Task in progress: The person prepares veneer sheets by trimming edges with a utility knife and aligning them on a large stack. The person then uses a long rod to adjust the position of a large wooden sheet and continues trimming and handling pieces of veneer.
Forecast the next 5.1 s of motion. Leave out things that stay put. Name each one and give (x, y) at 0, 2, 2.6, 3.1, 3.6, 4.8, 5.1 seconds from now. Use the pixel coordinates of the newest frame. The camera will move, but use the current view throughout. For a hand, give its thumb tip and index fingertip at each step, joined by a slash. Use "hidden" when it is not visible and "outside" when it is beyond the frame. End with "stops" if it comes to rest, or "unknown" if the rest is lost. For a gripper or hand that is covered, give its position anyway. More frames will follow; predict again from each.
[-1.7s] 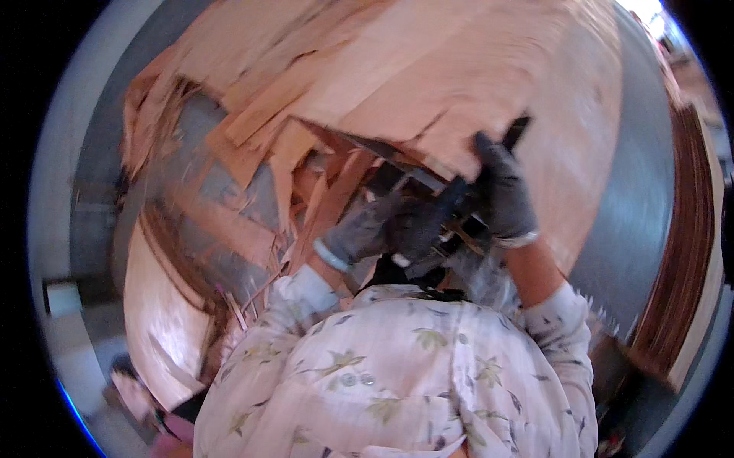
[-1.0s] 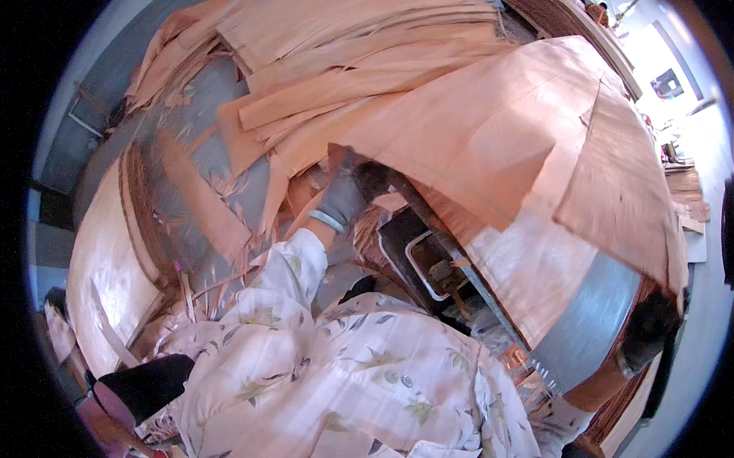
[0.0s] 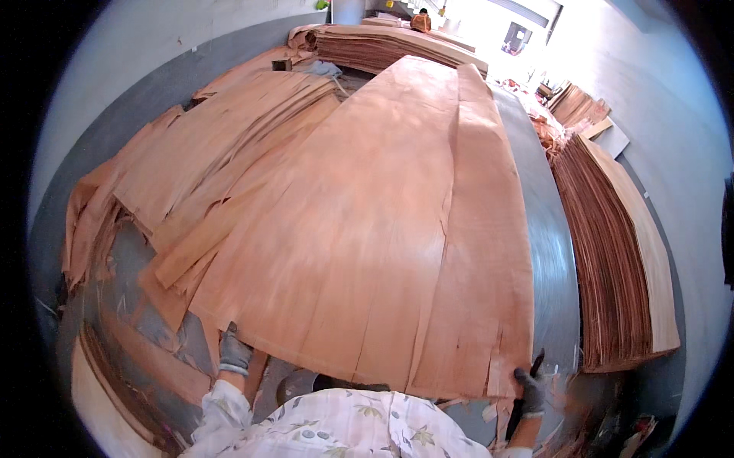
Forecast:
large veneer sheet: (384, 212) (419, 199) (424, 205) (440, 229) (423, 240) (407, 248) (407, 248)
long blue rod: (515, 417) (527, 372) (571, 254) (522, 248) (497, 261) stops
black utility knife: (537, 364) hidden hidden hidden hidden (463, 323) (466, 325)
left hand: (232, 322)/(236, 314) (298, 281)/(294, 276) (294, 282)/(291, 275) (290, 274)/(288, 273) (289, 276)/(300, 278) (330, 324)/(333, 320) (408, 351)/(418, 338)
right hand: (517, 373)/(535, 355) (516, 394)/(520, 391) (560, 388)/(562, 385) (508, 375)/(504, 371) (540, 387)/(541, 382) (459, 337)/(456, 332) (460, 337)/(459, 334)

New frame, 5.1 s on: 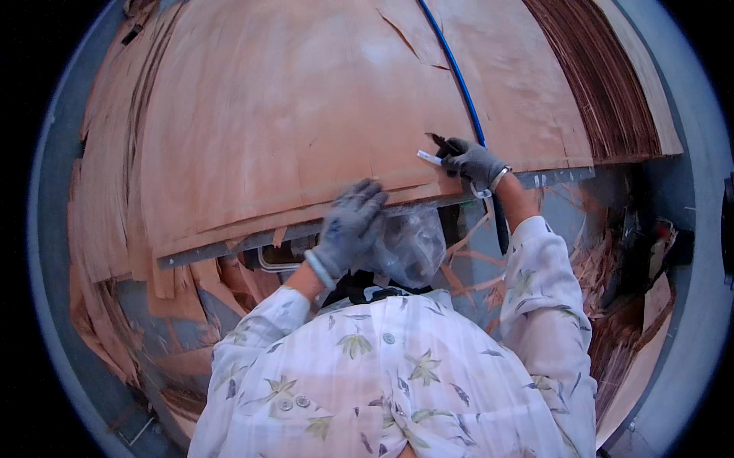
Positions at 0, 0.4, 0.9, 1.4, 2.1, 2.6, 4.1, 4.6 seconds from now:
black utility knife: (443, 143) (442, 156) (379, 113) (488, 128) (579, 155) (542, 147) (557, 139) (561, 208)
short white tape strip: (436, 159) (443, 171) (372, 135) (477, 143) (568, 160) hidden hidden hidden
left hand: (378, 216)/(382, 194) (430, 194)/(428, 160) (407, 198)/(402, 168) (374, 179)/(366, 148) (430, 170)/(430, 148) (548, 181)/(550, 159) (566, 169)/(567, 147) (521, 239)/(524, 234)
right hand: (442, 162)/(440, 157) (446, 172)/(449, 169) (391, 137)/(375, 126) (377, 171)/(372, 166) (574, 164)/(567, 155) (550, 159)/(549, 153) (560, 150)/(562, 150) (559, 213)/(554, 215)

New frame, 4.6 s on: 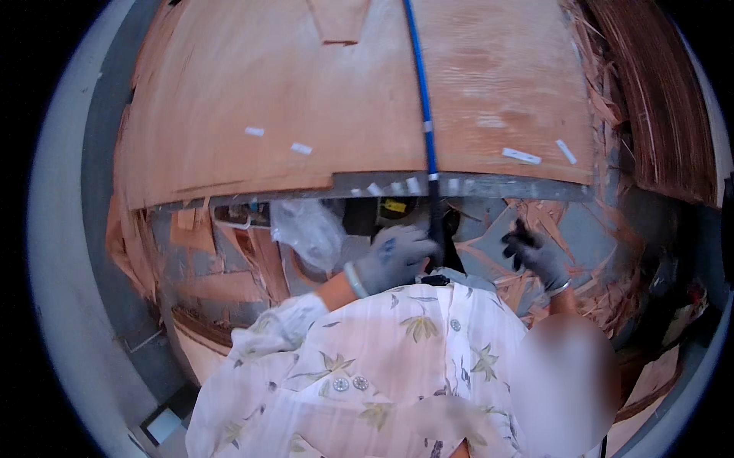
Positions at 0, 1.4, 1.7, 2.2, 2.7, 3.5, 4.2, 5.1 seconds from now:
black utility knife: (522, 231) hidden hidden (326, 234) (263, 226) hidden hidden hidden
long white tape strip: hidden hidden hidden hidden (280, 224) (386, 198) (267, 225) hidden
white tape roll: hidden hidden hidden (313, 227) (294, 226) hidden hidden hidden
left hand: (422, 259)/(429, 254) (341, 215)/(342, 203) (347, 224)/(353, 210) (309, 230)/(310, 222) (299, 229)/(295, 221) (309, 241)/(313, 240) (254, 238)/(254, 229) (239, 305)/(242, 305)
right hand: (513, 239)/(510, 239) (372, 272)/(369, 255) (365, 266)/(359, 254) (321, 257)/(319, 232) (259, 251)/(267, 243) (574, 148)/(588, 125) (254, 217)/(253, 212) (269, 225)/(269, 219)

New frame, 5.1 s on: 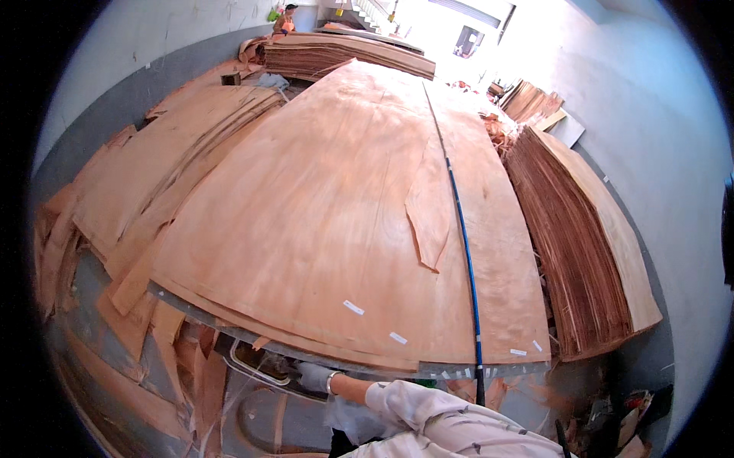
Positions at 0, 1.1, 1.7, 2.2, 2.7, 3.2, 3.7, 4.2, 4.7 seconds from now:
black utility knife: hidden hidden hidden hidden (560, 398) (588, 331) (589, 301) (585, 264) (570, 225)
long white tape strip: hidden (281, 379) (224, 389) (377, 427) (557, 401) (580, 339) (585, 303) (582, 266) (567, 226)
wooden-handled brush: (279, 366) (287, 366) (279, 360) (354, 379) hidden hidden hidden hidden hidden
left hand: (202, 442)/(202, 443) (249, 345)/(248, 337) outside/(185, 454) outside (553, 403)/(550, 401) (546, 315)/(543, 312) (521, 284)/(512, 276) (502, 293)/(494, 285) (517, 200)/(511, 195)
right hand: (292, 380)/(288, 375) (291, 389)/(287, 381) (288, 377)/(286, 371) (428, 438)/(412, 432) (565, 404)/(558, 398) (590, 338)/(582, 334) (591, 305)/(587, 307) (587, 267)/(582, 268) (572, 228)/(569, 229)

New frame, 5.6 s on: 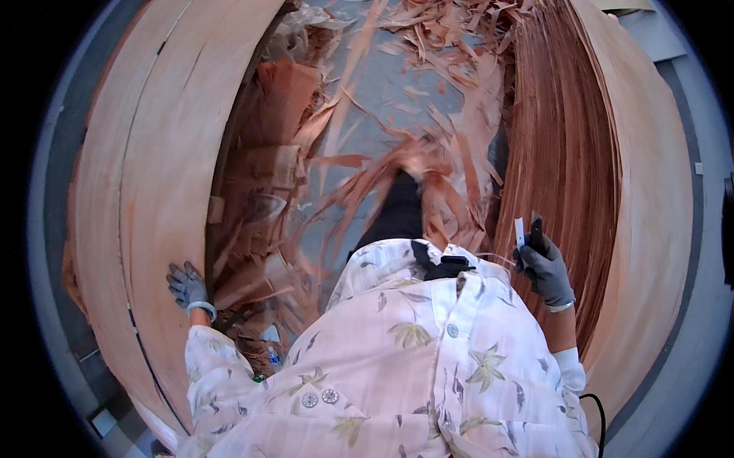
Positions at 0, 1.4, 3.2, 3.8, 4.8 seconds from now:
black utility knife: (537, 232) (197, 82) outside outside outside
long white tape strip: (520, 235) (231, 85) outside outside outside
left hand: (190, 266)/(172, 268) (195, 107)/(183, 98) (228, 43)/(223, 35) outside outside
right hand: (525, 248)/(520, 243) (203, 90)/(205, 89) outside outside outside

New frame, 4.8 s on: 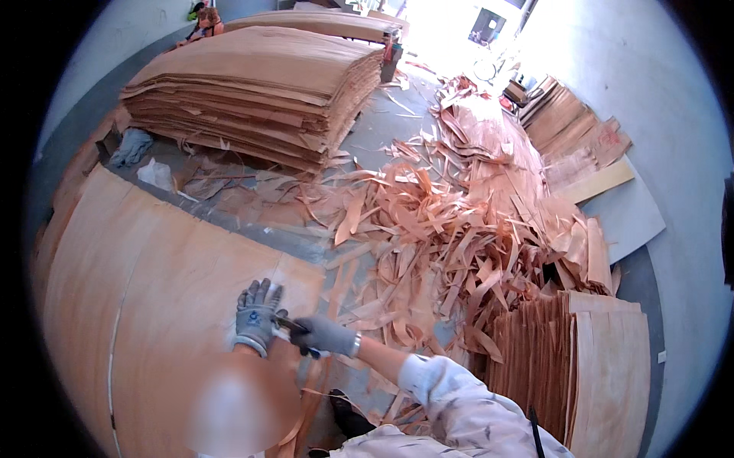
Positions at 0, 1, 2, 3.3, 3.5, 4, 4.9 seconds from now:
black utility knife: (290, 325) (255, 375) outside outside outside outside outside
long white tape strip: (282, 334) hidden outside outside outside outside outside
right hand: (294, 343)/(292, 338) (260, 386)/(263, 379) outside outside outside outside outside

